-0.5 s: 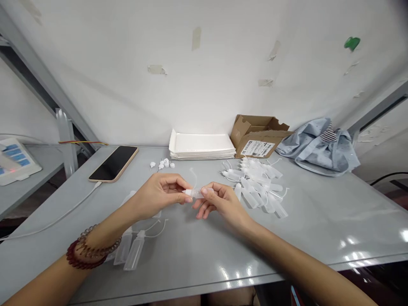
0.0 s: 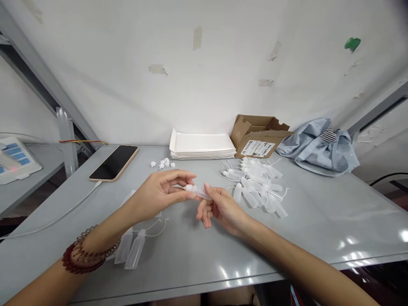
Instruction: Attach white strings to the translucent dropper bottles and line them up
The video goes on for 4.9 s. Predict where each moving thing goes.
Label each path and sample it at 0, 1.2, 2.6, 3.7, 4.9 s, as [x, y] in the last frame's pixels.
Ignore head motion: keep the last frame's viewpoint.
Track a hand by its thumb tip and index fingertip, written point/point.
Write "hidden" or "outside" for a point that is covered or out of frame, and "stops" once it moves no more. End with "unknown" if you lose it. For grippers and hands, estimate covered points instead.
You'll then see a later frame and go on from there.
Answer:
translucent dropper bottle with white cap and string: [200, 192] [200, 199] [199, 200] stops
left hand: [196, 193]/[197, 181] [195, 189]/[193, 186] [192, 188]/[191, 193] [194, 197]/[191, 205] [194, 194]/[189, 204]
right hand: [206, 180]/[196, 203] [203, 186]/[198, 212] [200, 190]/[197, 215] [201, 191]/[203, 216] [201, 190]/[196, 217]

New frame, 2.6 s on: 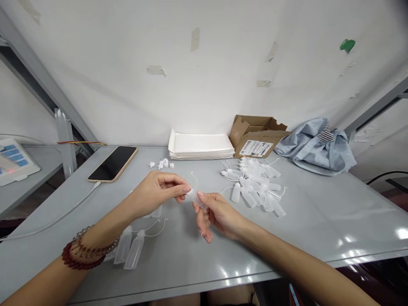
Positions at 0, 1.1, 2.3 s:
left hand: [191, 188]/[190, 193] [193, 197]/[190, 205] [193, 193]/[188, 204]

